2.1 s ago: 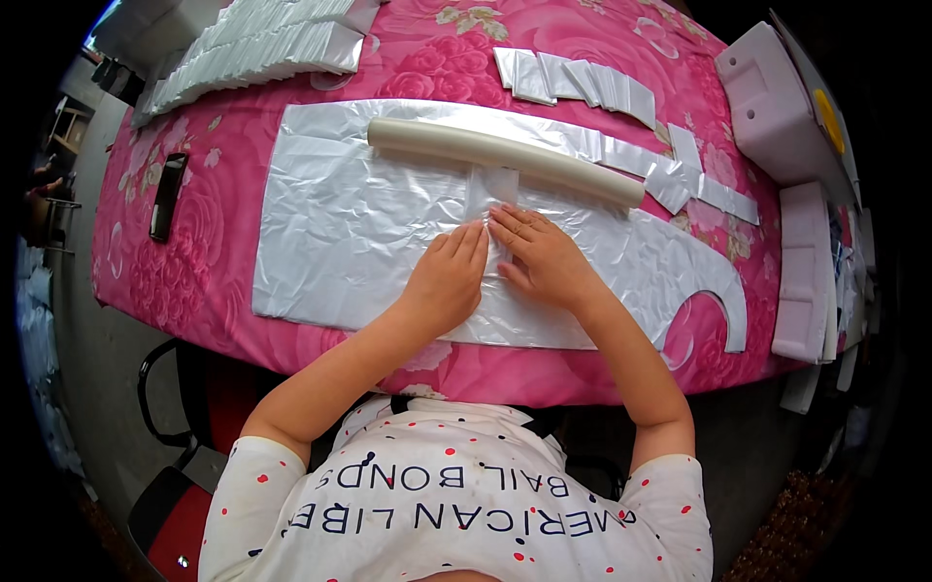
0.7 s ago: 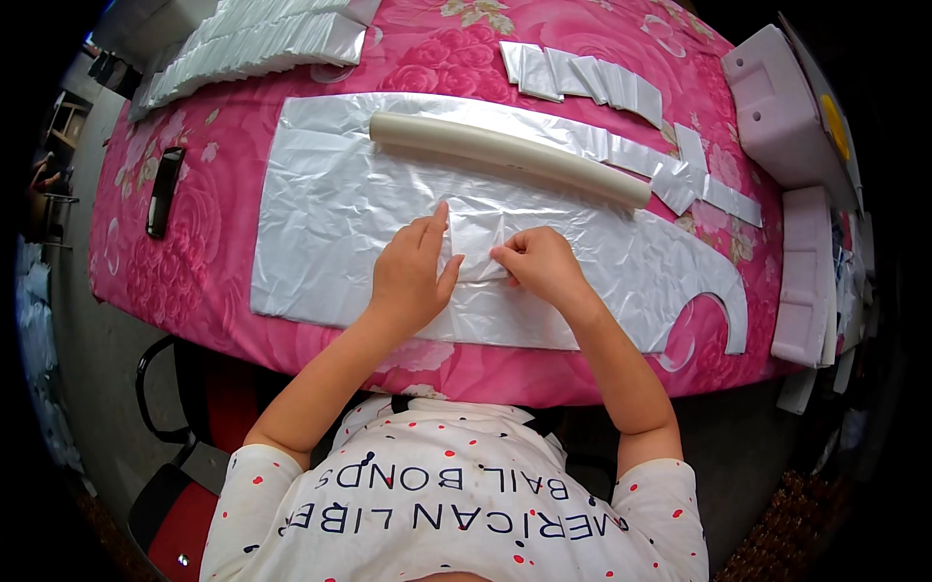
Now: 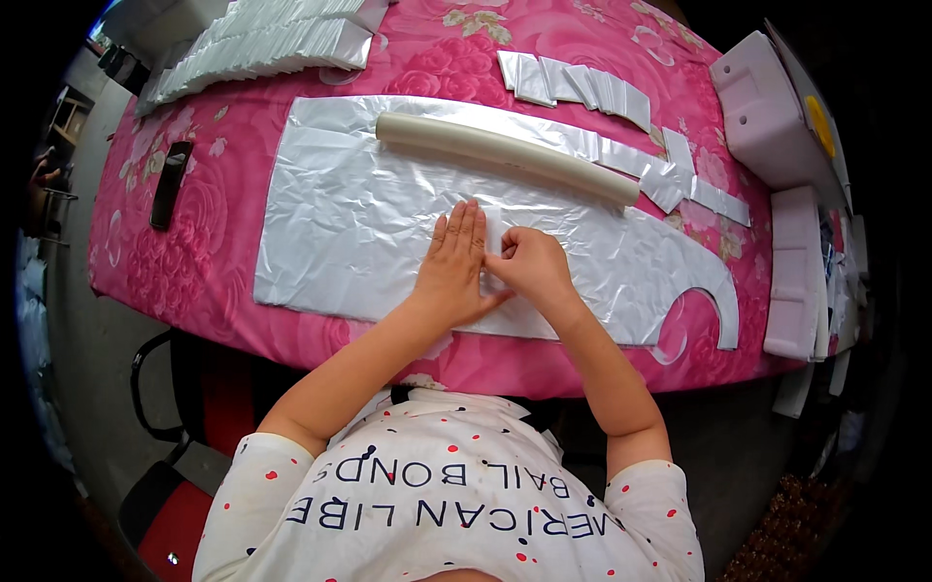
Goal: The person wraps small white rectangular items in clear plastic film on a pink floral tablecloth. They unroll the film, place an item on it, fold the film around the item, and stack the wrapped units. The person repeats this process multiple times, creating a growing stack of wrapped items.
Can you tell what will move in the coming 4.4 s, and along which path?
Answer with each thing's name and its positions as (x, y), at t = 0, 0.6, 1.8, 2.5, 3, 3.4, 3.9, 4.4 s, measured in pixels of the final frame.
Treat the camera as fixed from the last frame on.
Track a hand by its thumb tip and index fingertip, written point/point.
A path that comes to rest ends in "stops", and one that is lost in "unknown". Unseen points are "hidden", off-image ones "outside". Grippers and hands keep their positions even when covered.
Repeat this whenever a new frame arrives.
cream roller tube: (510, 151) (510, 151) (510, 151) (510, 151) (510, 151) (510, 151) (510, 151) (480, 197)
small folded white plastic bag: (481, 243) (483, 254) (484, 229) (465, 230) (406, 296) (429, 314) (633, 107) (654, 118)
right hand: (488, 255)/(505, 258) (504, 263)/(515, 260) (512, 261)/(520, 258) (435, 244)/(440, 202) (412, 297)/(388, 247) (434, 303)/(434, 286) (638, 104)/(651, 105) (535, 271)/(536, 235)

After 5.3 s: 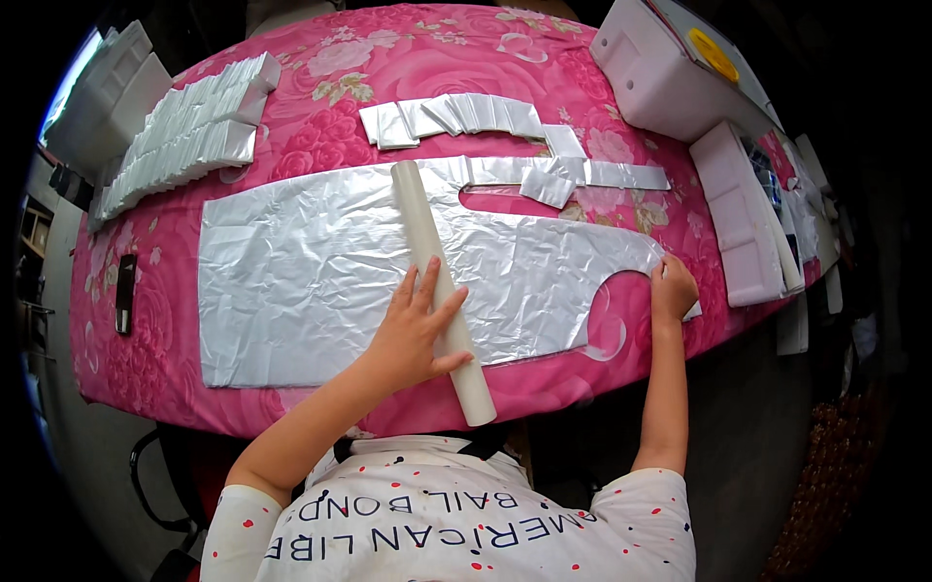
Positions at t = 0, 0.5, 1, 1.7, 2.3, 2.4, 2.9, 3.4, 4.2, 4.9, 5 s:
cream roller tube: (415, 274) (448, 286) (449, 291) (452, 293) (453, 288) (453, 288) (453, 288) (453, 288) (351, 311) (241, 320) (235, 319)
white plastic bag sheet: (386, 269) (386, 269) (386, 269) (386, 269) (383, 263) (384, 262) (351, 258) (318, 276) (277, 298) (232, 279) (231, 268)
right hand: (662, 263)/(665, 262) (436, 387)/(435, 363) (454, 401)/(490, 393) (454, 290)/(470, 312) (619, 140)/(611, 128) (653, 145)/(645, 132) (262, 264)/(258, 249) (375, 316)/(360, 277) (297, 411)/(285, 385) (232, 366)/(211, 334) (215, 361)/(198, 329)

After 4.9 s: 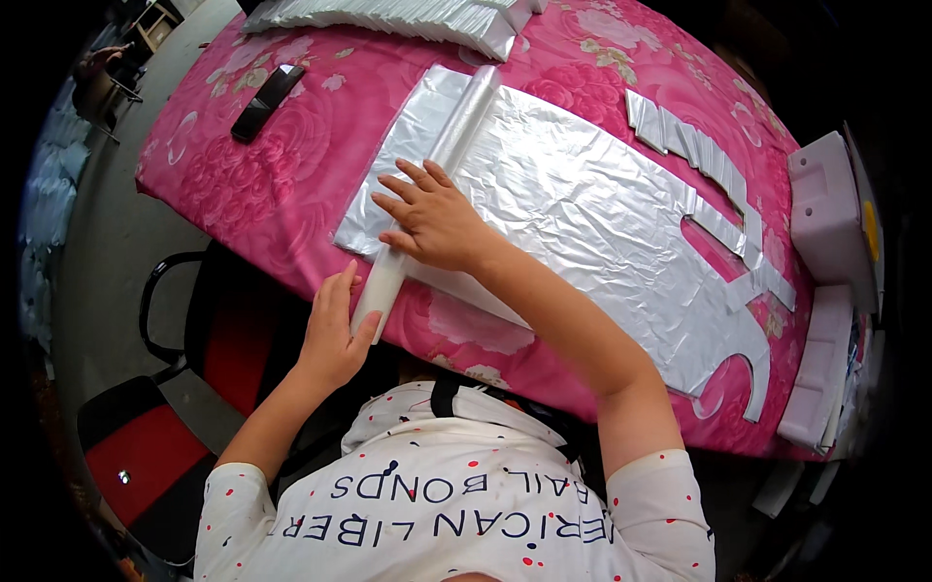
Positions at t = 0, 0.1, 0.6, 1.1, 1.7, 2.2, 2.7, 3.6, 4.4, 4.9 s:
cream roller tube: (422, 196) (415, 192) (458, 217) (500, 210) (500, 205) (555, 220) (521, 255) (484, 314) (575, 281) (587, 272)
white plastic bag sheet: (444, 153) (445, 141) (487, 144) (536, 167) (531, 170) (585, 192) (557, 224) (548, 279) (597, 250) (624, 237)
left hand: (379, 315)/(352, 264) (389, 312)/(346, 251) (399, 386)/(464, 331) (483, 374)/(481, 336) (490, 363)/(491, 334) (407, 342)/(490, 379) (473, 317)/(474, 330) (429, 377)/(429, 373) (545, 286)/(568, 254) (543, 376)/(576, 313)
right hand: (384, 237)/(376, 190) (363, 221)/(361, 177) (492, 138)/(426, 148) (521, 230)/(516, 236) (500, 297)/(502, 289) (496, 366)/(481, 321) (474, 343)/(482, 326) (619, 216)/(615, 222) (657, 196)/(654, 200) (659, 195)/(660, 194)

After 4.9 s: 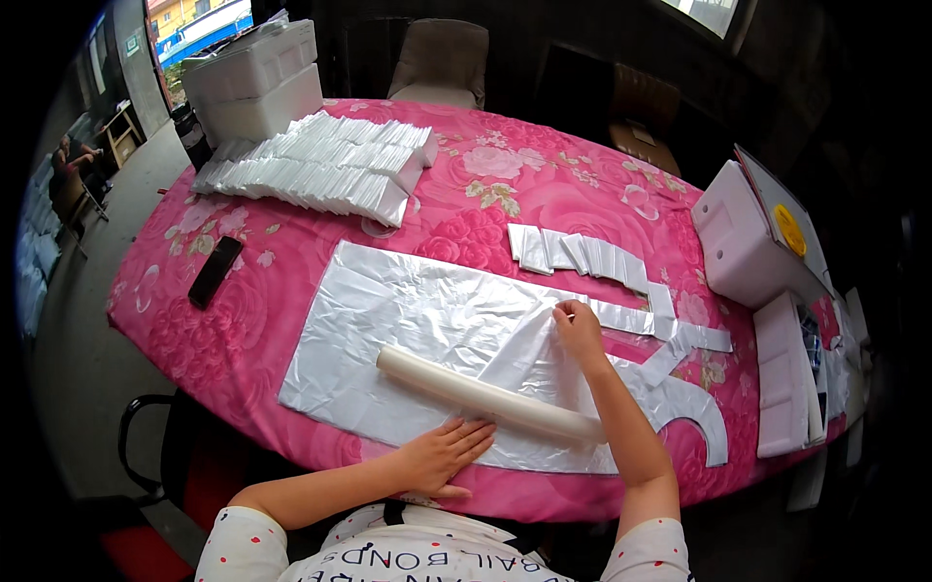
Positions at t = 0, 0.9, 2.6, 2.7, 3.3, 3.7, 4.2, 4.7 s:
cream roller tube: (492, 400) (513, 431) (514, 320) stops
white plastic bag sheet: (513, 364) (494, 385) (495, 377) (496, 378) (498, 378) (495, 380) (491, 424) (490, 395)
left hand: (473, 493)/(490, 436) (479, 513)/(491, 460) (480, 432)/(471, 374) (485, 442)/(479, 381) (487, 448)/(487, 402) (469, 419)/(477, 411) (465, 457)/(481, 437) (473, 406)/(454, 360)
right hand: (550, 312)/(553, 309) (540, 450)/(532, 419) (505, 400)/(506, 416) (505, 400)/(506, 415) (502, 414)/(513, 384) (513, 411)/(499, 386) (511, 446)/(494, 435) (504, 398)/(512, 416)

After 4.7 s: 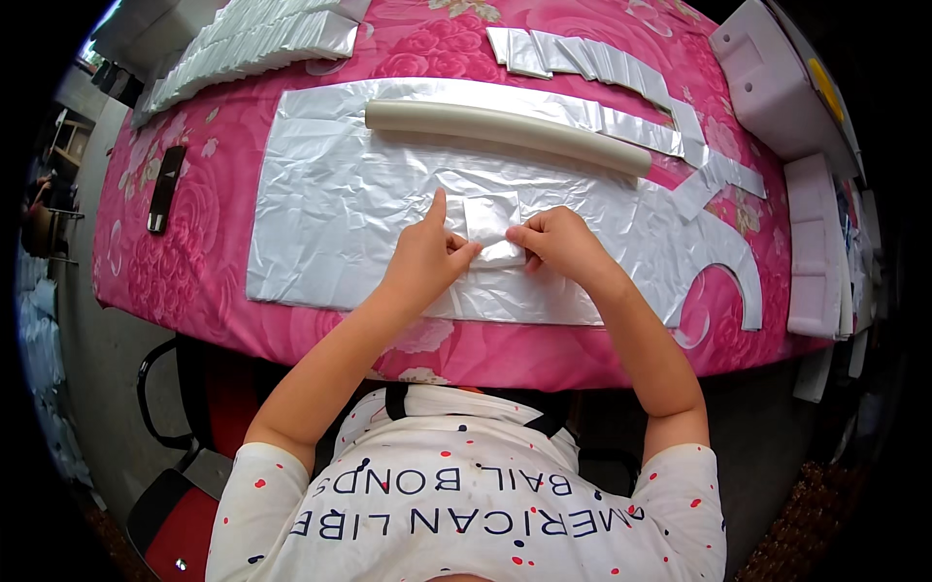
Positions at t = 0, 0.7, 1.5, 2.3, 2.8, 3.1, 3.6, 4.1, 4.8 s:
white plastic bag sheet: (492, 230) (502, 229) (455, 229) (480, 267) (679, 124) (699, 122) (676, 98) (736, 118) (672, 99)
left hand: (472, 246)/(442, 192) (523, 280)/(495, 197) (370, 345)/(385, 341) (388, 353)/(385, 331) (407, 355)/(408, 330) (403, 353)/(403, 328) (406, 344)/(407, 322) (411, 339)/(413, 319) (413, 347)/(415, 327)
right hand: (510, 232)/(522, 254) (509, 237)/(525, 253) (402, 264)/(416, 205) (498, 269)/(504, 259) (680, 128)/(689, 130) (702, 124)/(700, 126) (679, 97)/(682, 106) (734, 114)/(720, 113) (684, 99)/(675, 105)

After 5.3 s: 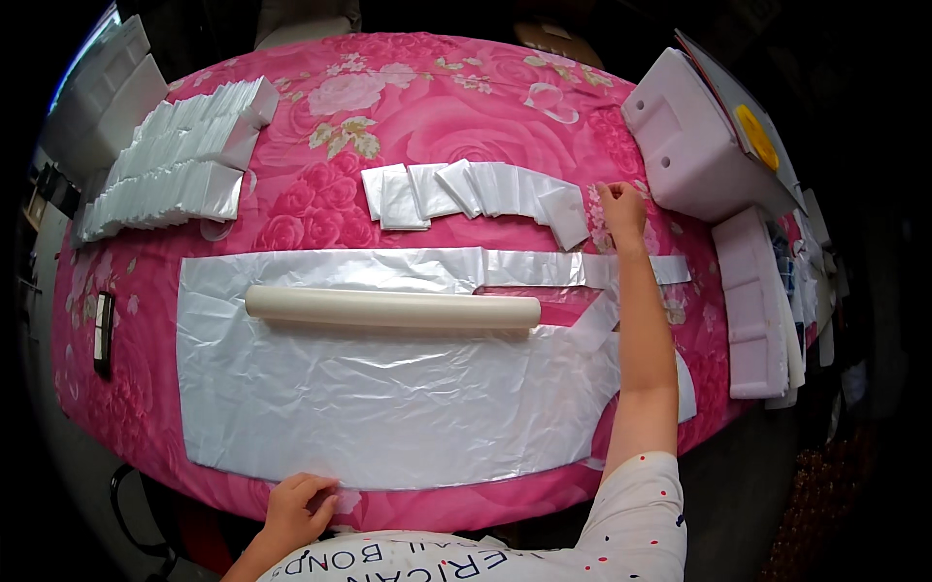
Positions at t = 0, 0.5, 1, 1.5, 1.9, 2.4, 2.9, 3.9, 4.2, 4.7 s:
cream roller tube: (393, 308) (393, 308) (393, 308) (393, 308) (393, 308) (393, 308) (393, 308) (429, 358) (429, 402) (439, 410)
thin white plastic scrap strip: (604, 191) (615, 197) (623, 212) hidden hidden hidden hidden hidden hidden hidden
left hand: (335, 500)/(333, 485) (334, 499)/(332, 486) (335, 499)/(334, 483) (346, 520)/(344, 502) (344, 528)/(343, 512) (343, 520)/(345, 505) (373, 453)/(368, 409) (387, 353)/(417, 329) (397, 387)/(427, 379) (416, 396)/(447, 393)
right hand: (600, 188)/(608, 194) (613, 193)/(619, 195) (617, 207)/(615, 211) (681, 490)/(690, 484) (693, 472)/(695, 468) (705, 456)/(708, 451) (387, 464)/(383, 424) (638, 379)/(650, 365) (573, 331)/(577, 316) (601, 359)/(607, 347)

